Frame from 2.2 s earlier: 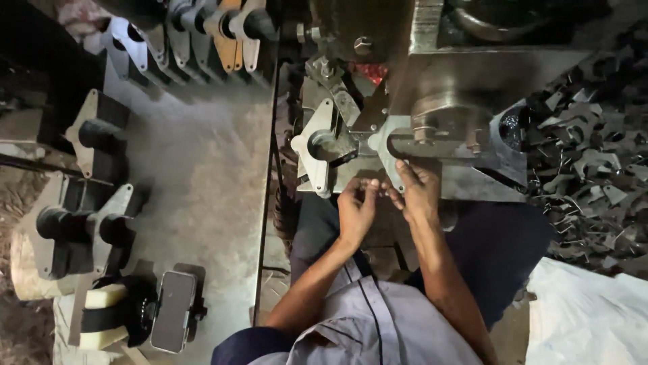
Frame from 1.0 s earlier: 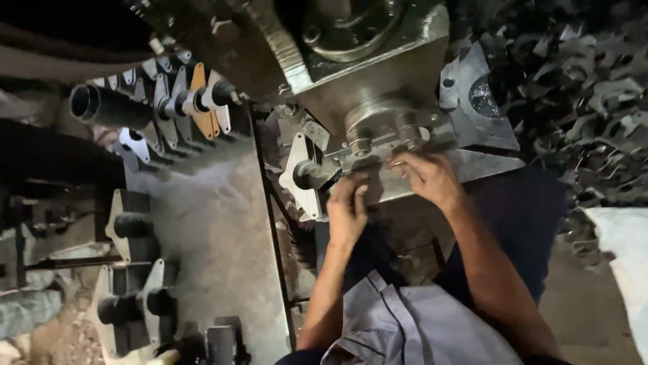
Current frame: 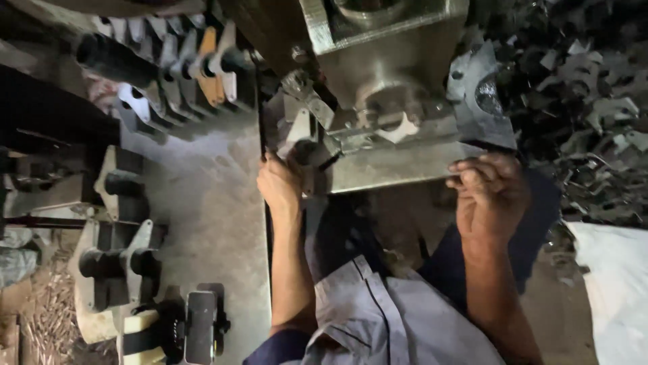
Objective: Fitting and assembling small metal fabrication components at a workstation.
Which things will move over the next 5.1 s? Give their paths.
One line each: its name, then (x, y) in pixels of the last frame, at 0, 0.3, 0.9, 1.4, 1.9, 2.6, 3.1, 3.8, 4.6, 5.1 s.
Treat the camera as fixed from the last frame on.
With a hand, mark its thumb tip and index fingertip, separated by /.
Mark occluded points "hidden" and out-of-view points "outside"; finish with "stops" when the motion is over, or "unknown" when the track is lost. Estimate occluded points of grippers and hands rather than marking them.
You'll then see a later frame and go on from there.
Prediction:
left hand: (290, 154)/(275, 158) (290, 158)/(275, 152) (394, 232)/(385, 227) (407, 258)/(399, 246) (404, 256)/(398, 246) (395, 242)/(401, 245) (387, 235)/(393, 238) (386, 232)/(390, 223) (379, 260)/(370, 259) (361, 276)/(347, 275)
right hand: (463, 171)/(474, 163) (453, 199)/(461, 175) (453, 248)/(441, 200) (437, 279)/(437, 225) (426, 275)/(430, 224) (426, 268)/(427, 220) (419, 262)/(413, 227) (425, 254)/(418, 218) (462, 287)/(406, 241) (471, 282)/(389, 249)

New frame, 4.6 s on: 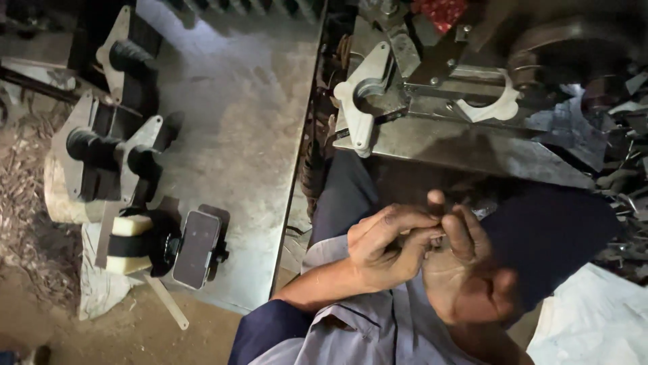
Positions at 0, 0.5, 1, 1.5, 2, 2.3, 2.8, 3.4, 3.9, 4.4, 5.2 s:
flat gray metal plate with semicircular notch: (497, 111) (497, 111) (497, 111) (497, 111) (497, 111) (497, 111) (497, 111) (496, 110) (502, 124) (589, 213) hidden
left hand: (432, 223)/(427, 219) (412, 234)/(402, 228) (399, 235)/(390, 229) (395, 248)/(380, 242) (386, 241)/(376, 231) (384, 237)/(372, 229) (400, 206)/(396, 200) (455, 128)/(463, 110) (489, 136)/(503, 110) (591, 200)/(632, 190) (364, 231)/(378, 215)
right hand: (511, 276)/(461, 212) (522, 275)/(437, 214) (516, 300)/(439, 212) (498, 320)/(439, 219) (517, 294)/(430, 208) (508, 284)/(420, 207) (478, 263)/(449, 179) (449, 201)/(456, 190) (419, 202)/(420, 193) (421, 204)/(410, 194) (446, 205)/(444, 188)

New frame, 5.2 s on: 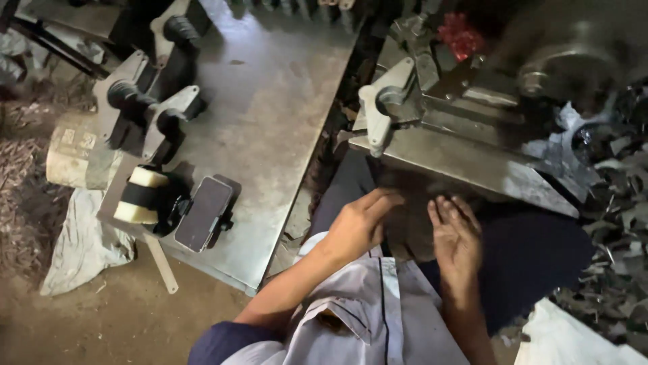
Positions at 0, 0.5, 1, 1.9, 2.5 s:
left hand: (385, 217)/(403, 202) (275, 236)/(282, 203) (267, 238)/(273, 213) (263, 215)/(257, 189) (274, 224)/(266, 203)
right hand: (457, 214)/(458, 198) (411, 224)/(422, 208) (393, 201)/(398, 191) (369, 127)/(364, 125) (342, 159)/(332, 154)

